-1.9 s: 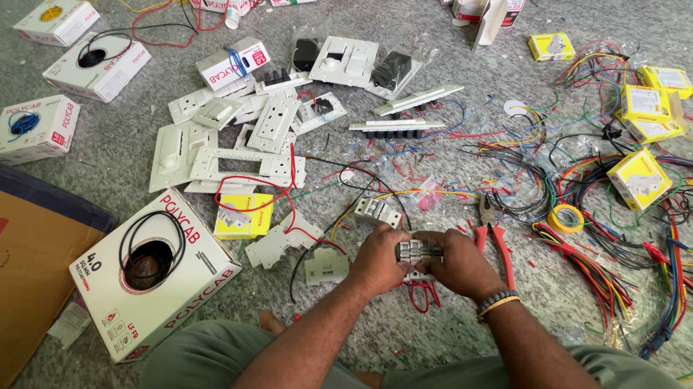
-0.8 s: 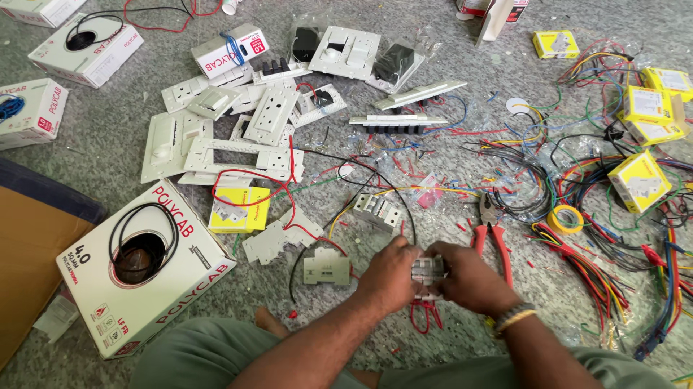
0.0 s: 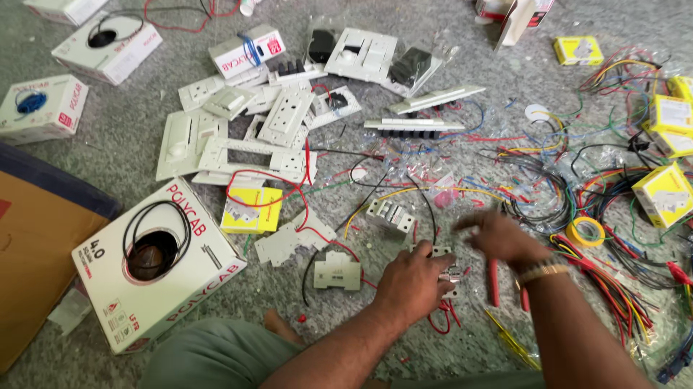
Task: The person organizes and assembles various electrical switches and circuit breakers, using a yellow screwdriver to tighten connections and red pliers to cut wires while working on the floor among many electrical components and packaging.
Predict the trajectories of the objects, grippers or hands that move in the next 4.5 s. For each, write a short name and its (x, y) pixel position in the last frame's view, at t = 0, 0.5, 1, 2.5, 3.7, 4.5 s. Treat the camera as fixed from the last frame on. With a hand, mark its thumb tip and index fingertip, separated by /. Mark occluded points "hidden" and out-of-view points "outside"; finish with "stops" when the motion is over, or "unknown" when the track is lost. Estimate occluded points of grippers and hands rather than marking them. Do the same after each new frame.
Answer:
row of circuit breakers with red jumper wires: (444, 271) (448, 264) (440, 250) (444, 238) stops
white single-pole circuit breaker: (337, 272) (337, 272) (337, 272) (337, 272) (356, 260) (410, 231)
long red wire: (271, 182) (271, 182) (271, 182) (271, 182) (271, 182) (302, 190)
long black wire: (412, 182) (393, 153) (408, 151) stops
left hand: (450, 290)/(451, 261) (451, 285)/(447, 263) (448, 264)/(448, 238) (438, 293)/(425, 225) (351, 280)/(337, 230) (412, 257)/(423, 202)
right hand: (461, 248)/(450, 234) (419, 231)/(428, 225) (462, 232)/(454, 218) (438, 246)/(442, 217) (434, 251)/(435, 218) (439, 250)/(435, 216)

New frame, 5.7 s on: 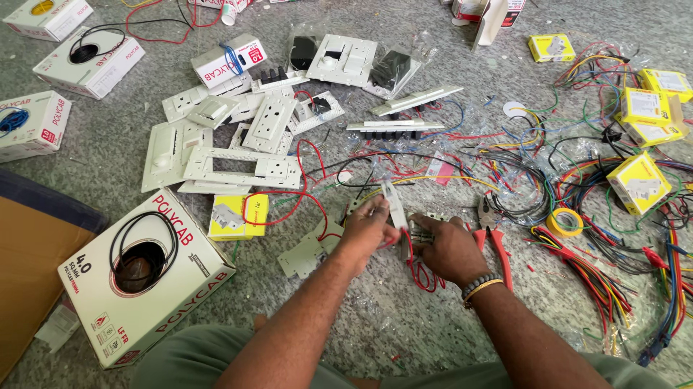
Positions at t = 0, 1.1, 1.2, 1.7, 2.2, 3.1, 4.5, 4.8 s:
white single-pole circuit breaker: (394, 207) (411, 236) (415, 236) (388, 226) (398, 234) (395, 241) stops
white single-pole circuit breaker: (327, 236) (327, 236) (327, 236) (327, 236) (327, 236) (327, 236) (342, 269) (339, 260)
long red wire: (287, 194) (309, 215) (308, 215) (304, 212) (296, 209) stops
left hand: (387, 205)/(392, 204) (413, 237)/(404, 246) (418, 238)/(410, 245) (401, 237)/(379, 230) (403, 248)/(393, 239) (401, 259)/(397, 225) (346, 248)/(335, 242) (340, 274)/(320, 253)
right hand: (421, 246)/(414, 215) (418, 248)/(420, 231) (420, 250)/(425, 237) (416, 251)/(412, 219) (414, 252)/(408, 219) (420, 262)/(421, 214) (407, 249)/(400, 224) (406, 251)/(400, 225)

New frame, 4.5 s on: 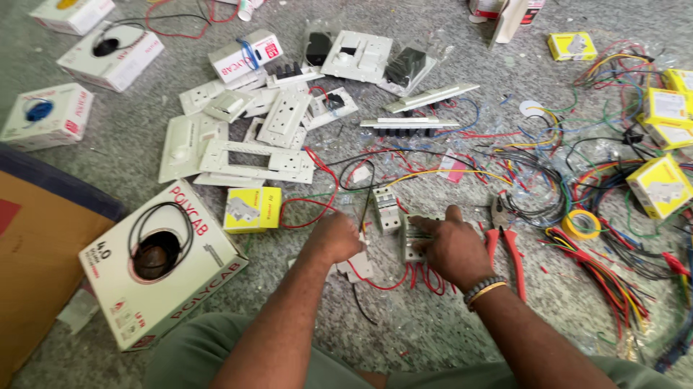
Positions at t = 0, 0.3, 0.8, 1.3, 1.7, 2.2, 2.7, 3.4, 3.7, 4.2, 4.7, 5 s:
white single-pole circuit breaker: (353, 263) (351, 254) (359, 250) (394, 244) (399, 230) (398, 234) (402, 237) (403, 240) (402, 243) (405, 245) (400, 248) (400, 241)
white single-pole circuit breaker: (318, 279) (318, 279) (318, 279) (318, 279) (318, 279) (318, 279) (367, 273) (355, 260) (361, 267) (386, 214) (404, 207) (386, 224)
long red wire: (314, 202) (314, 202) (314, 202) (330, 209) (332, 208) (332, 208) (332, 208) (347, 177) (330, 203) (353, 160) (363, 161) (359, 164)
left hand: (358, 243)/(348, 236) (352, 267)/(332, 247) (368, 267)/(339, 233) (393, 255)/(393, 232) (399, 244)/(394, 217) (400, 242)/(392, 231) (376, 278)/(351, 237) (350, 224)/(346, 205) (370, 299)/(346, 250) (388, 247)/(390, 187) (410, 214)/(404, 205) (389, 215)/(384, 238)
right hand: (419, 246)/(413, 221) (419, 247)/(413, 221) (417, 247)/(412, 221) (415, 249)/(411, 220) (417, 249)/(412, 219) (406, 249)/(398, 211) (406, 247)/(402, 218) (409, 247)/(401, 219) (407, 247)/(403, 219) (411, 250)/(401, 218) (413, 249)/(409, 225) (410, 248)/(403, 221)

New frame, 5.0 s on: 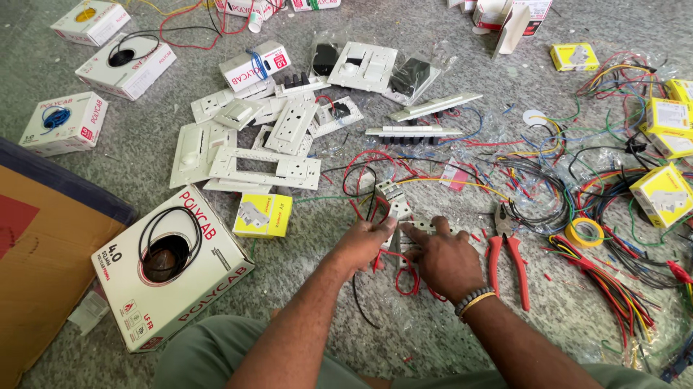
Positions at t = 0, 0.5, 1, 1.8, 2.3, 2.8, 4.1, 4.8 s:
row of circuit breakers with red jumper wires: (424, 236) (424, 235) (424, 241) (422, 239) (421, 242) (428, 246) (439, 243) (436, 237)
white single-pole circuit breaker: (390, 229) (391, 239) (394, 242) (395, 239) (395, 242) (397, 240) (402, 242) (406, 241)
long red wire: (363, 171) (354, 176) (352, 177) (334, 186) (312, 201) stops
left hand: (393, 221)/(388, 244) (394, 237)/(393, 249) (396, 257)/(395, 259) (398, 253)/(386, 249) (403, 261)/(398, 219) (395, 285)/(390, 214) (410, 259)/(407, 216) (407, 248)/(405, 233)
right hand: (414, 253)/(407, 226) (414, 256)/(407, 226) (422, 262)/(421, 221) (417, 263)/(423, 220) (418, 265)/(420, 219) (437, 277)/(413, 218) (443, 267)/(433, 215) (405, 248)/(434, 220)

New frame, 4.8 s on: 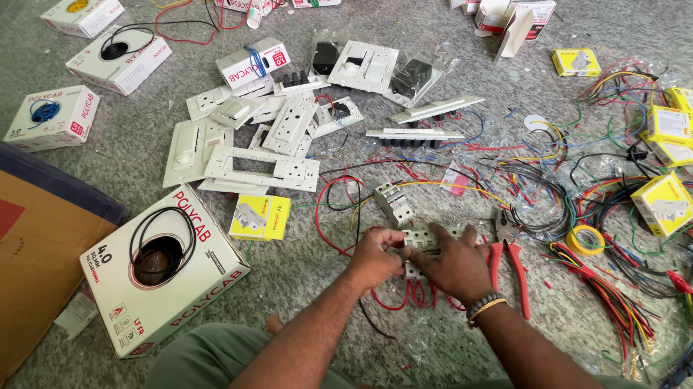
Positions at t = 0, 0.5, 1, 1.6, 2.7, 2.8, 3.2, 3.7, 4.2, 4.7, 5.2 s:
double-pole circuit breaker: (394, 204) (398, 204) (399, 250) (399, 252) (390, 257) stops
long red wire: (323, 205) (323, 205) (323, 205) (323, 205) (272, 263) (244, 250) (270, 212) (350, 287) (351, 265) (388, 265) (388, 266)
black wire lead: (358, 221) (358, 221) (358, 221) (358, 221) (250, 309) (203, 295) (18, 238) (49, 302) stops
left hand: (409, 254)/(406, 239) (408, 210)/(388, 175) (405, 271)/(405, 233) (395, 265)/(374, 242) (160, 276)/(160, 256) (91, 252)/(96, 233) (87, 187)/(67, 176) (366, 261)/(359, 272) (351, 229)/(341, 226) (395, 248)/(398, 241) (396, 267)/(392, 264)

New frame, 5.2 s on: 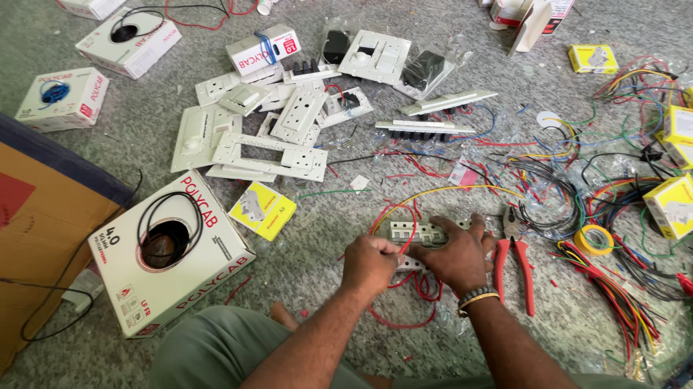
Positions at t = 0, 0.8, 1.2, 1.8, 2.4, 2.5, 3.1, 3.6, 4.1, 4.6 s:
row of circuit breakers with red jumper wires: (439, 238) (441, 238) (440, 239) (440, 240) (458, 247) stops
white single-pole circuit breaker: (429, 234) (431, 235) (430, 236) (430, 237) (434, 250) stops
red-handled pliers: (512, 244) (512, 244) (512, 244) (512, 244) (513, 243) (511, 243) (435, 280) (436, 281) (430, 289) (416, 296)
long red wire: (395, 254) (381, 258) (382, 259) (405, 249) (384, 232) (381, 234) (384, 238) (392, 259) (383, 279) (381, 281)
left hand: (401, 256)/(397, 253) (391, 236)/(388, 243) (392, 237)/(387, 241) (406, 238)/(403, 240) (393, 214)/(387, 222) (396, 216)/(388, 225) (404, 222)/(398, 230) (413, 243)/(409, 240) (408, 239)/(428, 233) (379, 254)/(395, 262)
right hand: (410, 252)/(434, 220) (403, 254)/(436, 223) (403, 254)/(435, 222) (407, 251)/(437, 224) (496, 266)/(518, 262) (495, 276)/(516, 265) (465, 337)/(432, 297) (465, 327)/(441, 288) (448, 302)/(438, 293) (449, 321)/(423, 294)

